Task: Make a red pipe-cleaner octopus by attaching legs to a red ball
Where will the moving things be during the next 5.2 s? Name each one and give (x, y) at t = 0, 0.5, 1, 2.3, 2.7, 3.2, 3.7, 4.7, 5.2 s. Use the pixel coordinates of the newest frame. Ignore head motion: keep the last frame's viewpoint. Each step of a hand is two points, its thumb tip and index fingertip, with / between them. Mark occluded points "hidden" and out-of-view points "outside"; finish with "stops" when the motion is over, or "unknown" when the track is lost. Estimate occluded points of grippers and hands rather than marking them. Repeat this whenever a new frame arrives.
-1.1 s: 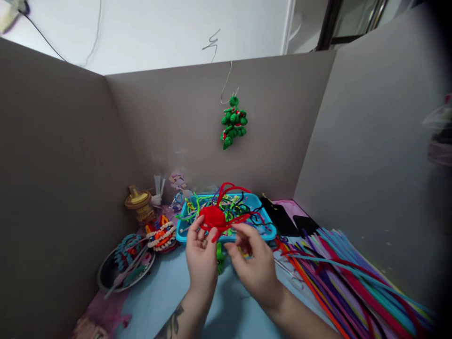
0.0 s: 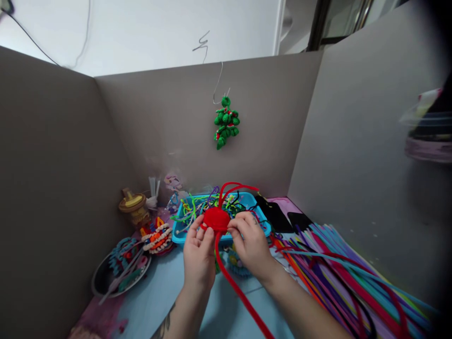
red pipe-cleaner ball with legs: (216, 220) (215, 221) (210, 222) (212, 220) (212, 222) (217, 219) (220, 220) (214, 230) (213, 228)
long red pipe cleaner: (239, 292) (245, 294) (216, 307) (246, 241) (237, 225) (247, 218) (247, 215) hidden hidden
left hand: (212, 226)/(202, 217) (214, 228)/(200, 218) (209, 225)/(196, 216) (214, 229)/(197, 219) (217, 232)/(198, 222) (216, 230)/(202, 220) (213, 231)/(206, 224) (198, 224)/(202, 214) (198, 227)/(200, 215)
right hand: (232, 227)/(228, 230) (229, 236)/(222, 235) (211, 293)/(190, 283) (220, 237)/(219, 233) (226, 230)/(227, 235) (236, 219)/(235, 223) (229, 225)/(230, 227) (224, 243)/(223, 240) (224, 233)/(226, 243)

